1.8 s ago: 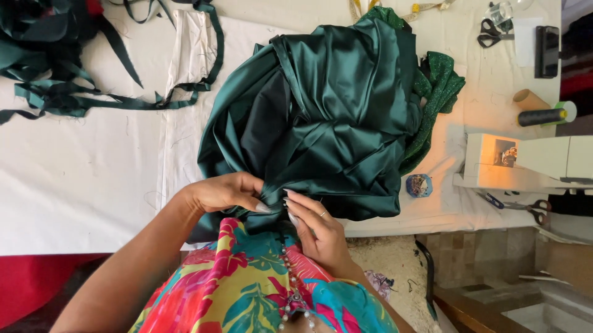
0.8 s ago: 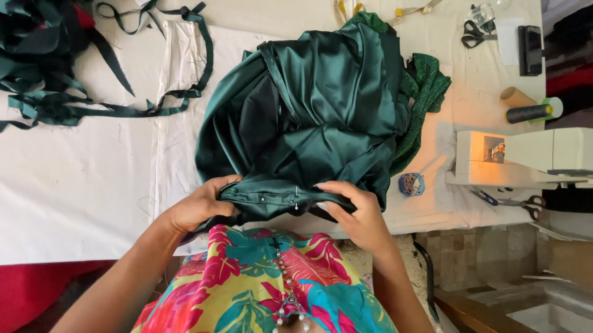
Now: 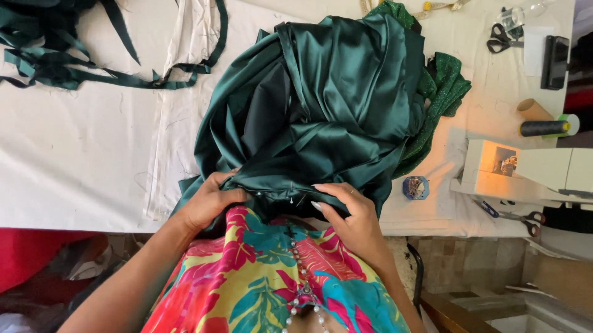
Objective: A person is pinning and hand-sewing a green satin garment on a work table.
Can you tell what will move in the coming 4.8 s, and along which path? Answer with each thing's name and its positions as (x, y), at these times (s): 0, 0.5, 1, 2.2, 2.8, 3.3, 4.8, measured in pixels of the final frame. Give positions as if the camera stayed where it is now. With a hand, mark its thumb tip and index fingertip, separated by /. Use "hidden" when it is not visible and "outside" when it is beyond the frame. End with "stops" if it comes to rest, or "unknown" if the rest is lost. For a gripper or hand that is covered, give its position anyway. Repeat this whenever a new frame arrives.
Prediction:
green satin garment: (310, 122) (314, 119) (313, 122) (328, 117) (325, 116) stops
straight sewing pin: (291, 193) (299, 182) (301, 189) (311, 168) (312, 170) (315, 176) (316, 171)
left hand: (257, 200)/(258, 193) (269, 198)/(269, 188) (260, 188)/(269, 174) (309, 170)/(306, 159) (308, 163)/(300, 156) (306, 165)/(300, 157) (289, 169)/(289, 163)
right hand: (320, 202)/(315, 186) (318, 189)/(321, 178) (298, 213)/(307, 208) (309, 175)/(317, 173) (316, 179)/(320, 178) (322, 184)/(326, 186) (327, 174)/(326, 173)

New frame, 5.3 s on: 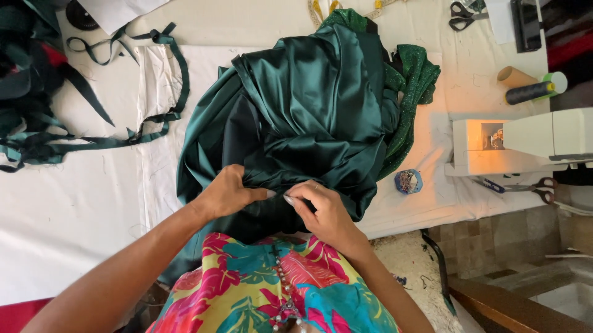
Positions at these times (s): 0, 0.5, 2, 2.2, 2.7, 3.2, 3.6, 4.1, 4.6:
left hand: (267, 194)/(267, 190) (257, 196)/(254, 191) (266, 196)/(273, 186) (264, 196)/(271, 186) (266, 195)/(275, 185) (270, 196)/(278, 187) (270, 199)/(274, 188) stops

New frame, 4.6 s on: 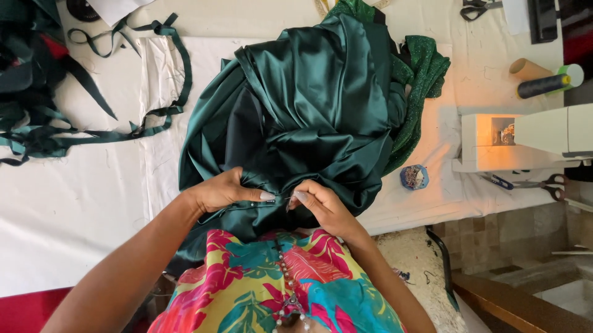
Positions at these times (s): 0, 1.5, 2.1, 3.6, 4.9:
green satin garment: (288, 132) (287, 135) (280, 135) (267, 142) (260, 142)
straight sewing pin: (287, 198) hidden hidden (309, 241) (313, 248)
left hand: (272, 198)/(276, 188) (254, 234)/(264, 209) (249, 220)/(252, 214) (281, 228)/(269, 243) (279, 235)/(265, 253)
right hand: (298, 191)/(289, 200) (291, 214)/(291, 200) (286, 206)/(288, 198) (314, 246)/(318, 235) (316, 258)/(314, 253)

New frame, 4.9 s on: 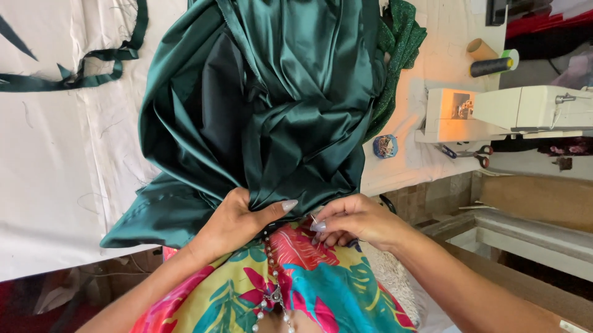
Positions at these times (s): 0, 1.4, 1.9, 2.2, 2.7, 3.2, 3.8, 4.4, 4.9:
green satin garment: (261, 104) (262, 109) (263, 114) (260, 116) stops
straight sewing pin: (313, 219) (293, 207) (289, 216) (287, 221) (286, 224) (285, 228) (286, 228) (285, 223) hidden
left hand: (285, 209)/(270, 229) (279, 224)/(267, 223) (281, 219)/(273, 222) (274, 217)/(266, 227) (274, 216)/(248, 235) (271, 225)/(222, 228) (272, 226)/(221, 222) (273, 222)/(240, 231) (273, 236)/(257, 233)
right hand: (318, 229)/(312, 224) (311, 206)/(303, 205) (308, 215)/(298, 215) (307, 224)/(298, 220) (307, 222)/(294, 216) (310, 224)/(296, 220) (307, 227)/(297, 220) (303, 225)/(295, 219) (294, 218)/(288, 217)

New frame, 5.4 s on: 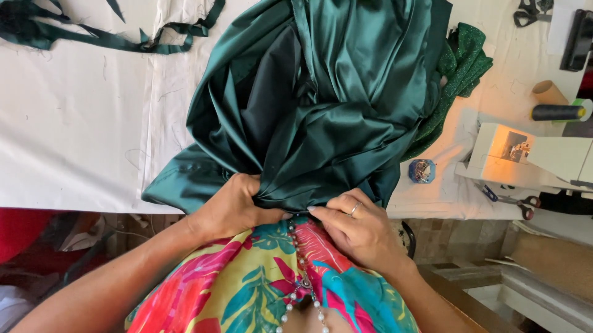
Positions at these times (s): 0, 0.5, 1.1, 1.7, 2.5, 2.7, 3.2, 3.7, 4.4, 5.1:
green satin garment: (308, 104) (304, 102) (302, 102) (300, 102) (293, 106) stops
left hand: (294, 217)/(282, 214) (292, 215)/(283, 211) (292, 208)/(282, 213) (290, 211)/(281, 205) (287, 207)/(265, 208) (288, 209)/(261, 208) (290, 209)/(250, 204) (290, 207)/(247, 199) (288, 210)/(249, 204) (287, 210)/(259, 210)
right hand: (321, 213)/(313, 212) (312, 215)/(308, 197) (307, 234)/(301, 213) (303, 224)/(298, 212) (317, 209)/(320, 215) (321, 212)/(326, 220) (323, 211)/(322, 218) (325, 208)/(328, 220) stops

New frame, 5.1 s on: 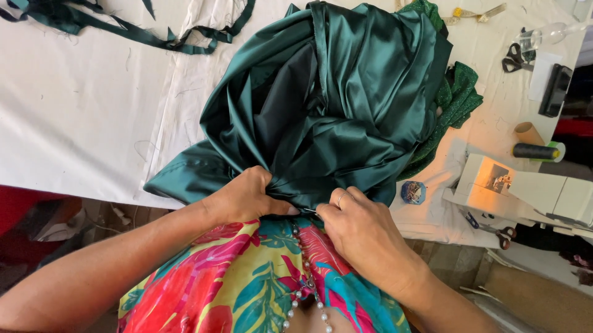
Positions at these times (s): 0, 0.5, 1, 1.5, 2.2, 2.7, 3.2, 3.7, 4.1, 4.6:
left hand: (296, 212)/(270, 209) (297, 212)/(258, 200) (297, 212)/(264, 205) (295, 207)/(256, 194) (294, 208)/(278, 198) (299, 201)/(294, 202) (298, 217)/(307, 206) (300, 209)/(304, 205) (293, 196)/(305, 195) (280, 185)/(302, 192)
right hand: (333, 214)/(338, 225) (329, 214)/(336, 225) (331, 214)/(329, 220) (325, 213)/(324, 222) (282, 121)/(276, 118) (301, 187)/(296, 188) (320, 199)/(311, 195) (331, 216)/(310, 188) (324, 212)/(311, 184) (318, 201)/(311, 183)

